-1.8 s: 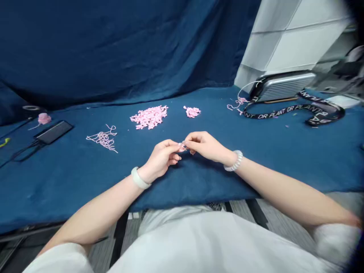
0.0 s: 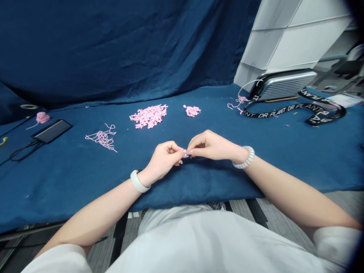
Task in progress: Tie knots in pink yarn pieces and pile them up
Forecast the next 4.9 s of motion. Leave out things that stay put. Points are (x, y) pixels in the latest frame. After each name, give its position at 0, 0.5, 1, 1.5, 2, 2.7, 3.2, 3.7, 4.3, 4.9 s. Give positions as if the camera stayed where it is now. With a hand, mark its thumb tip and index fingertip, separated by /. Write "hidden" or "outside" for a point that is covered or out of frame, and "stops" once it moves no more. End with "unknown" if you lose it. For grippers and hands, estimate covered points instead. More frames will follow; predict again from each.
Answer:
knotted pink yarn piece: (185, 153) (185, 155) (184, 155) (183, 150) (181, 144) stops
left hand: (187, 151)/(182, 154) (187, 151)/(183, 155) (185, 153)/(184, 155) (179, 146)/(176, 145) (177, 144)/(179, 144) (182, 143)/(176, 142) (179, 141)/(178, 144) (179, 141)/(179, 141) (180, 142)/(182, 143) (180, 141)/(181, 143)
right hand: (189, 154)/(189, 158) (187, 155)/(187, 157) (189, 155)/(188, 155) (188, 156)/(188, 156) (186, 147)/(184, 147) (181, 141)/(178, 142) (180, 142)/(176, 142) (181, 141)/(177, 141) stops

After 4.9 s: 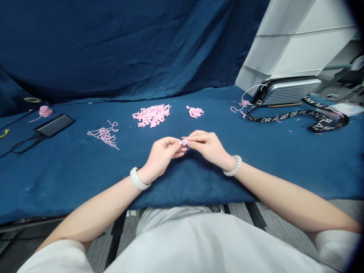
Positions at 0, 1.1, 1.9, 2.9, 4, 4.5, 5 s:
knotted pink yarn piece: (184, 142) (183, 141) (186, 141) (185, 142) (185, 142) (193, 127) (200, 111)
right hand: (186, 143)/(182, 140) (186, 142)/(182, 141) (185, 148)/(182, 141) (185, 142)/(187, 143) (185, 141)/(189, 148) (195, 126)/(196, 133) (202, 109)/(203, 115)

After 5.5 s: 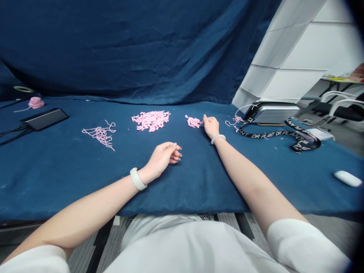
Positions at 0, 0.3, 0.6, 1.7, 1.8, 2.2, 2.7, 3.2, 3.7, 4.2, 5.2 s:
pink yarn strand: (110, 127) (110, 127) (114, 124) (133, 113) (135, 112) (183, 159) (180, 145) (185, 139) (180, 147) (193, 144) (186, 159)
left hand: (177, 144)/(180, 150) (158, 130)/(160, 135) (115, 121)/(114, 121) (121, 107)/(126, 115) (135, 108)/(138, 117) (179, 144)/(176, 151) (170, 130)/(174, 141) (155, 122)/(161, 123) (163, 131)/(162, 127) (171, 139)/(173, 136) (179, 143)/(181, 141)
right hand: (204, 115)/(201, 124) (202, 118)/(202, 126) (204, 117)/(204, 121) (192, 115)/(192, 113) (181, 116)/(181, 110) (177, 151)/(180, 155) (188, 149)/(191, 158) (201, 149)/(205, 158) (197, 151)/(198, 160) (210, 132)/(209, 123) (196, 140)/(192, 135)

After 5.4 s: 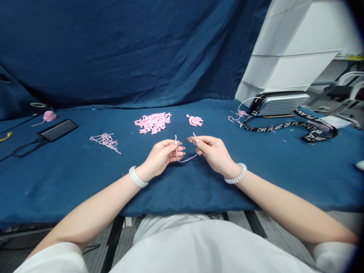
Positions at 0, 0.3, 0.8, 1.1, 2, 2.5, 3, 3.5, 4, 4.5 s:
pink yarn strand: (187, 159) (187, 165) (185, 165) (185, 165) (182, 166) (180, 159) (180, 153) stops
left hand: (180, 144)/(181, 144) (182, 146)/(183, 147) (185, 150)/(184, 150) (186, 152)/(188, 151) (185, 151)/(184, 151) (182, 146)/(184, 148) (183, 149)/(182, 149) (184, 150)/(184, 148) (182, 148)/(185, 144) (182, 149)/(183, 144)
right hand: (194, 140)/(189, 139) (190, 145)/(190, 132) (186, 148)/(187, 150) (186, 151)/(184, 143) (184, 150)/(181, 148) (181, 153)/(184, 161) (177, 156)/(183, 166) stops

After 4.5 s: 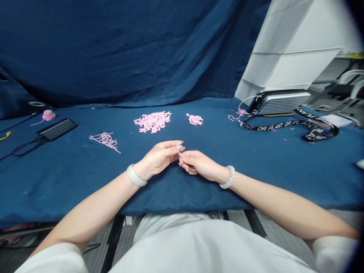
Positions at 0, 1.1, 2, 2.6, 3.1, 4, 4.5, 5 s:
pink yarn strand: (180, 153) (178, 153) (180, 159) (184, 156) (187, 160) (182, 164) (180, 167) (179, 169)
left hand: (181, 148)/(183, 143) (178, 142)/(175, 144) (176, 141)/(176, 144) (182, 145)/(182, 148) (180, 144)/(181, 148) (188, 153)/(187, 162) (188, 156)/(187, 163) (190, 156)/(186, 167)
right hand: (178, 156)/(181, 166) (178, 158)/(183, 169) (185, 160)/(183, 161) (193, 152)/(193, 152) (194, 147)/(203, 157) (189, 153)/(190, 156) (186, 155)/(188, 159) (186, 156)/(177, 155)

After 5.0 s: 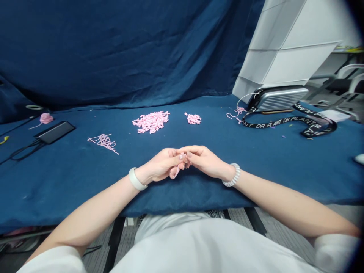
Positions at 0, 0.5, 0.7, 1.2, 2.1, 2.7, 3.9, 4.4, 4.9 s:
pink yarn strand: (177, 168) (181, 165) (187, 156) (186, 154) (190, 150) (185, 146) (186, 155) (185, 156) (184, 153)
left hand: (188, 156)/(184, 166) (187, 155)/(187, 161) (188, 157)/(190, 159) (189, 161)/(189, 162) (186, 158)/(187, 159) (186, 155)/(186, 153) (188, 158)/(183, 159) (188, 156)/(183, 158) (186, 153)/(181, 155)
right hand: (184, 155)/(175, 155) (184, 152)/(186, 158) (186, 147)/(188, 153) (188, 148)/(189, 153) (192, 139)/(193, 146) (184, 145)/(188, 152) (185, 145)/(185, 153) (183, 151)/(188, 159) (187, 150)/(187, 156)

